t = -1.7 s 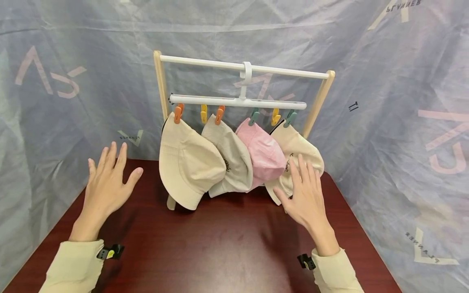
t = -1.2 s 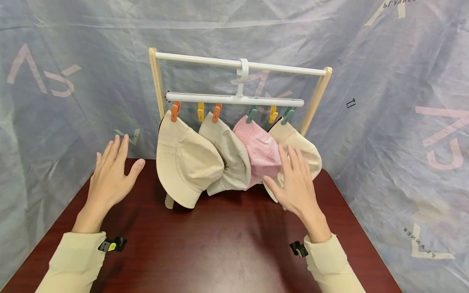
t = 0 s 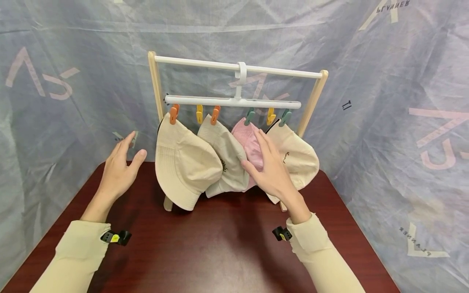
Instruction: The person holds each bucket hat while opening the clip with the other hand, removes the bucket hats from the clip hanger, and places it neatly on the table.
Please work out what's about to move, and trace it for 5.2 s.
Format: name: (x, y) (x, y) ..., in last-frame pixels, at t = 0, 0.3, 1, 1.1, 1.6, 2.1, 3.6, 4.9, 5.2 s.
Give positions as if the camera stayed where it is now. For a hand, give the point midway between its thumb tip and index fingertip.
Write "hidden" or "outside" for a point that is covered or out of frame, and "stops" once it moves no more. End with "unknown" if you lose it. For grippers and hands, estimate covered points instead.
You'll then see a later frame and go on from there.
left hand: (140, 140) (143, 139) (147, 136) (148, 135) (156, 132) (159, 130) stops
right hand: (248, 144) (244, 144) (235, 141) (233, 142) (228, 141) (223, 142) (205, 135) (177, 121) (176, 118)

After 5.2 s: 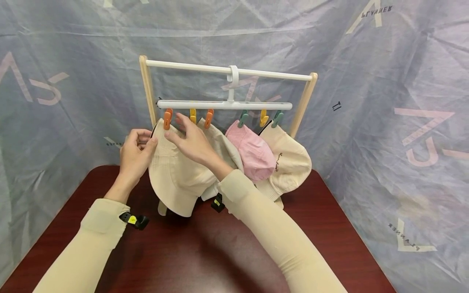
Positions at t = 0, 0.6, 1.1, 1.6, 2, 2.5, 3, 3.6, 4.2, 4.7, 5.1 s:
right hand: (170, 121) (166, 114) stops

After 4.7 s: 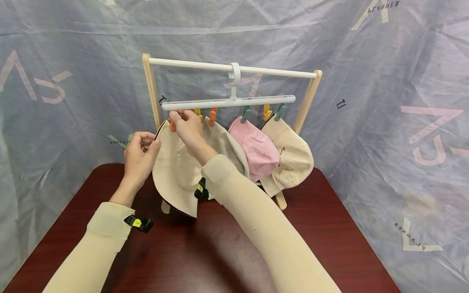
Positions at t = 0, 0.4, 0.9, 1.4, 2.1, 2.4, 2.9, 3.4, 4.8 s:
plain beige bucket hat with black lining: (178, 169) (178, 171) (177, 173) (176, 174) (175, 175) (175, 175) stops
left hand: (156, 139) (156, 140) (155, 143) (152, 145) (150, 147) (148, 148) (146, 149) (145, 150) (142, 155)

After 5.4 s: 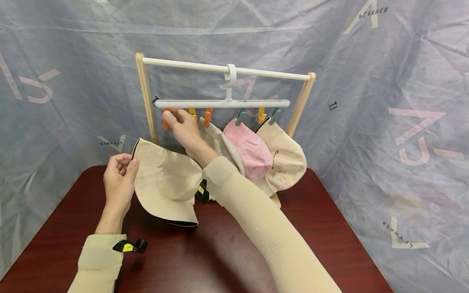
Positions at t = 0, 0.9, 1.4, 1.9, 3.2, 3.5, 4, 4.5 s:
orange hanger clip: (166, 122) (166, 119) (168, 117) (168, 110) stops
right hand: (163, 110) (165, 111) (170, 115) (183, 123) (220, 158) (221, 164) (220, 170) (215, 174)

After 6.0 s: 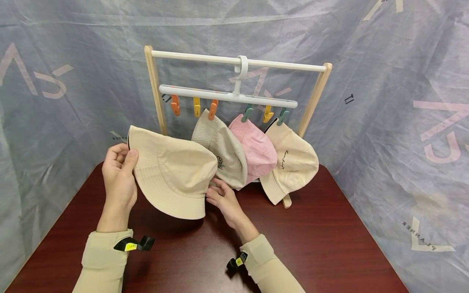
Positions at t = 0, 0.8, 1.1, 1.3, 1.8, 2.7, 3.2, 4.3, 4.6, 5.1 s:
plain beige bucket hat with black lining: (173, 172) (173, 171) (174, 171) (174, 171) (175, 170) (174, 171) (171, 175) (150, 188) (142, 193) (131, 199)
left hand: (132, 148) (132, 148) (131, 149) (131, 149) (129, 150) (124, 153) (121, 161) (95, 178) (87, 184) (76, 193)
right hand: (210, 184) (210, 184) (212, 183) (211, 183) (213, 181) (213, 180) (211, 181) (192, 187) (185, 188) (175, 193)

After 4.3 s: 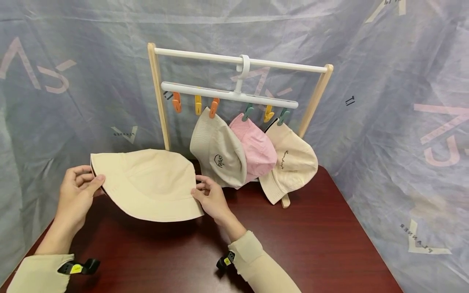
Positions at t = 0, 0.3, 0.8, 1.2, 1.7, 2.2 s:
plain beige bucket hat with black lining: (150, 184) (142, 189) (131, 195) (124, 201) (120, 206) (120, 211)
left hand: (96, 172) (88, 178) (77, 187) (70, 194) (66, 199) (66, 205)
right hand: (192, 184) (184, 185) (174, 190) (169, 193) (164, 197) (163, 200)

